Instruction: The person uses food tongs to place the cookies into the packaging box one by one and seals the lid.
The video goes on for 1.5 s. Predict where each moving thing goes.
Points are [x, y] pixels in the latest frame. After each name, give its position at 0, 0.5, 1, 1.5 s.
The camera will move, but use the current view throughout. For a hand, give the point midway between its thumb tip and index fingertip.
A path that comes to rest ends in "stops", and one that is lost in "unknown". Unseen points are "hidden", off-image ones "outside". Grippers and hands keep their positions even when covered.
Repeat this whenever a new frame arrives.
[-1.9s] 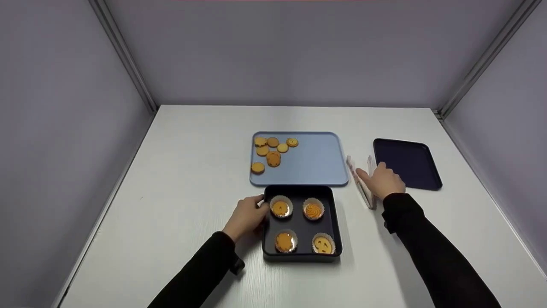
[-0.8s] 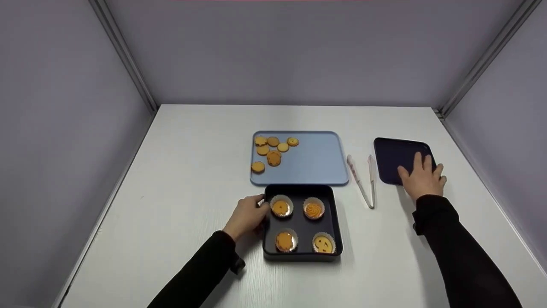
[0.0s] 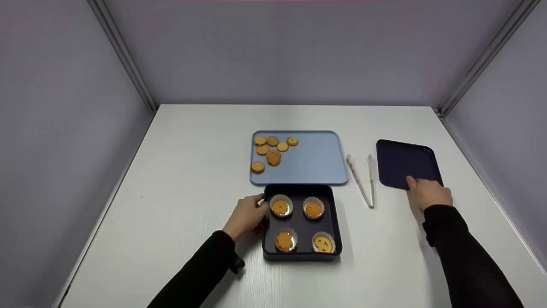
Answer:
right hand: [411, 186] [433, 182] [440, 193] [440, 195]

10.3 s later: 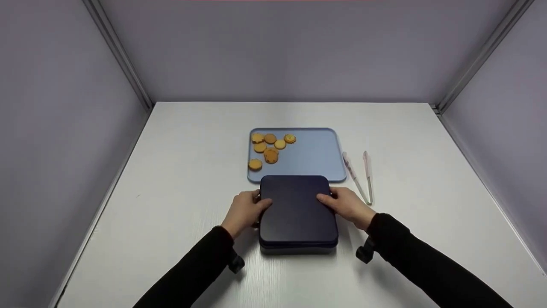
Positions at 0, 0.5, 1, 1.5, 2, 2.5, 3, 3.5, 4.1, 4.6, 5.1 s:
left hand: [270, 197] [265, 192] [264, 193] [264, 194] [269, 201] [269, 202] [271, 201] [273, 198] [273, 198] [272, 198] [295, 231]
right hand: [317, 197] [321, 191] [321, 194] [321, 191] [322, 198] [325, 197] [329, 196] [331, 193] [332, 193] [331, 194] [325, 204]

